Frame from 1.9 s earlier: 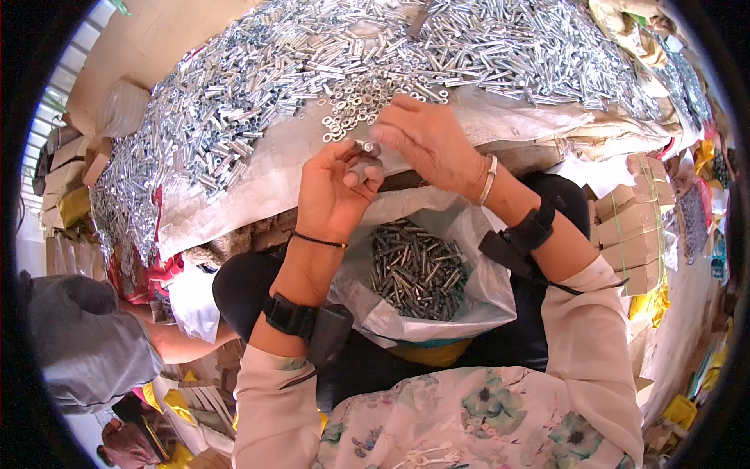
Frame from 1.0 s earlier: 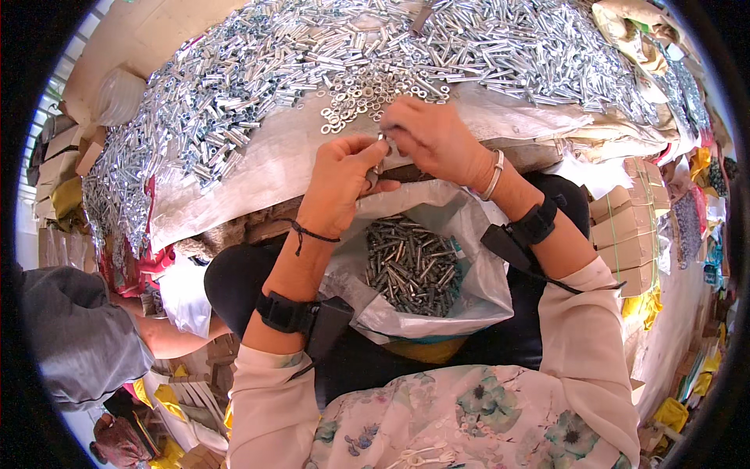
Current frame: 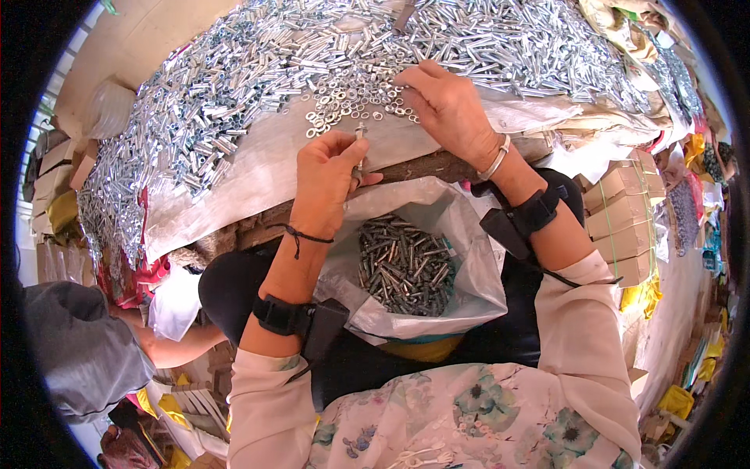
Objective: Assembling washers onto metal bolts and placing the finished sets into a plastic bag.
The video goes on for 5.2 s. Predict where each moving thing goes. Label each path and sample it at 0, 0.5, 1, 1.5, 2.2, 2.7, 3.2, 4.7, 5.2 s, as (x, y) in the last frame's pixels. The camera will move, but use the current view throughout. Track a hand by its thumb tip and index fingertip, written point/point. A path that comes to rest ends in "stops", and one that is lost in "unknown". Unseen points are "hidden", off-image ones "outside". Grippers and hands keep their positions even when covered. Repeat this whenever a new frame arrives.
silver bolt with sleeve: (360, 150) (370, 149) (379, 147) (366, 149) (370, 155) (375, 156) (371, 152) hidden hidden
left hand: (366, 140)/(367, 144) (368, 144)/(367, 147) (384, 148)/(385, 150) (373, 141)/(378, 137) (371, 149)/(378, 148) (383, 155)/(386, 144) (375, 150)/(377, 151) (222, 174)/(201, 171) (233, 126)/(230, 125)
right hand: (409, 95)/(403, 86) (380, 113)/(381, 107) (397, 129)/(395, 125) (378, 121)/(375, 120) (391, 126)/(387, 127) (385, 124)/(392, 124) (387, 123)/(383, 123) (444, 87)/(440, 82) (437, 84)/(440, 77)

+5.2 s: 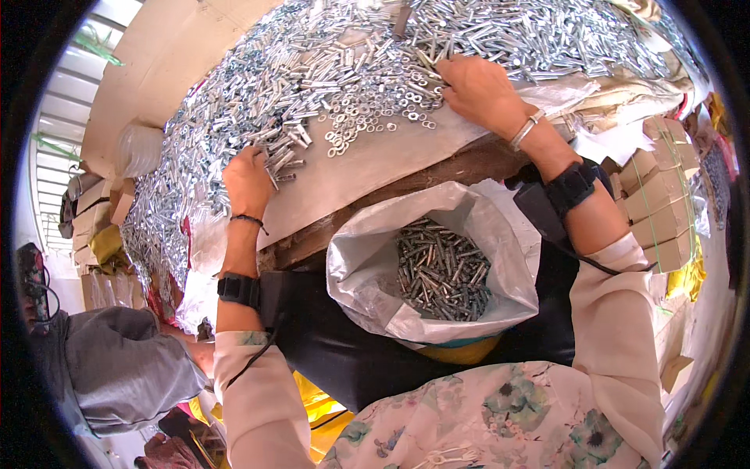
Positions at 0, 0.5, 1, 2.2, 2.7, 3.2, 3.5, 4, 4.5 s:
silver metal sleeve: hidden (331, 150) (340, 156) (318, 162) (342, 175) (353, 176) (370, 177) (362, 174) (370, 179)
silver threaded bolt: hidden (388, 139) (371, 162) (343, 156) (336, 170) (351, 171) (370, 170) (360, 169) (369, 173)
left hand: (261, 153)/(259, 153) (315, 142)/(327, 152) (339, 149)/(348, 154) (323, 151)/(332, 156) (335, 159)/(354, 165) (352, 159)/(360, 168) (374, 162)/(379, 167) (363, 159)/(367, 163) (373, 161)/(378, 164)
right hand: (450, 85)/(451, 76) (410, 140)/(410, 128) (390, 163)/(389, 155) (352, 136)/(343, 131) (373, 139)/(370, 133) (374, 136)/(365, 130) (372, 146)/(367, 140) (386, 133)/(381, 126) (389, 151)/(373, 144)

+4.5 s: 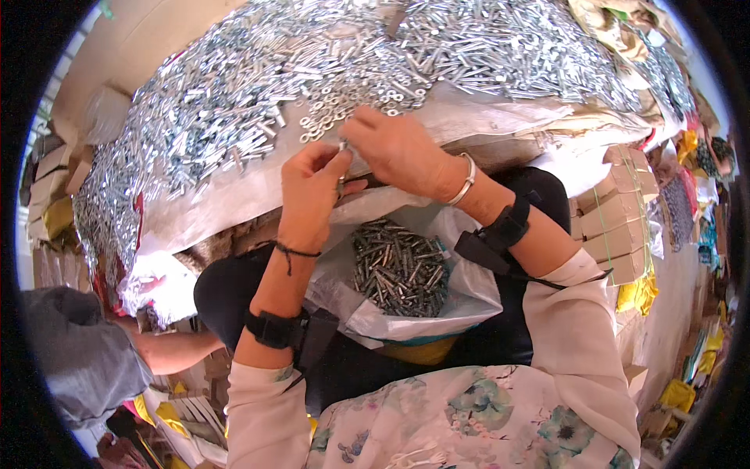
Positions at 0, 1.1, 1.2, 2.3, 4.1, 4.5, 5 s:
silver metal sleeve: (342, 169) (358, 171) (356, 172) hidden hidden hidden hidden
silver threaded bolt: (342, 163) (361, 165) (358, 166) hidden hidden hidden hidden
silver metal sleeve: hidden hidden hidden hidden (344, 160) (329, 156) hidden
silver threaded bolt: hidden hidden hidden hidden (349, 112) (342, 149) hidden
left hand: (348, 151)/(352, 154) (364, 158)/(367, 163) (362, 159)/(366, 164) (320, 142)/(322, 145) (339, 160)/(350, 150) (319, 156)/(325, 152) (259, 151)/(272, 155)
right hand: (365, 143)/(351, 134) (374, 142)/(370, 139) (374, 143)/(370, 142) (384, 116)/(380, 84) (358, 114)/(350, 89) (350, 146)/(344, 145) (315, 148)/(315, 137)

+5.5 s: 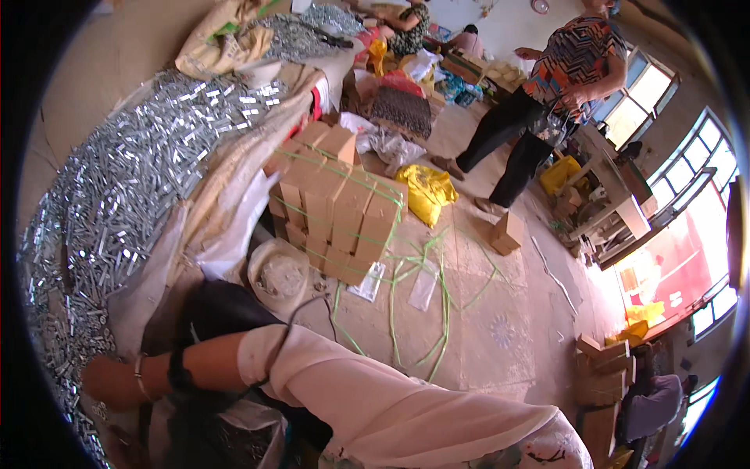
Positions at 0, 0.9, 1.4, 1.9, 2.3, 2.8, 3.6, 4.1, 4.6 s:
left hand: (116, 435)/(121, 432) (116, 424)/(119, 425) (91, 429)/(98, 429) (92, 425)/(91, 419) (91, 421)/(95, 419) (92, 425)/(93, 416) (98, 424)/(95, 414) (102, 429)/(101, 424) (100, 424)/(97, 417)
right hand: (109, 405)/(107, 398) (159, 389)/(143, 379) (222, 330)/(213, 310) (221, 331)/(215, 309) (224, 332)/(212, 310) (220, 335)/(210, 312) (221, 333)/(217, 313) (220, 332)/(215, 312) (219, 329)/(212, 308)

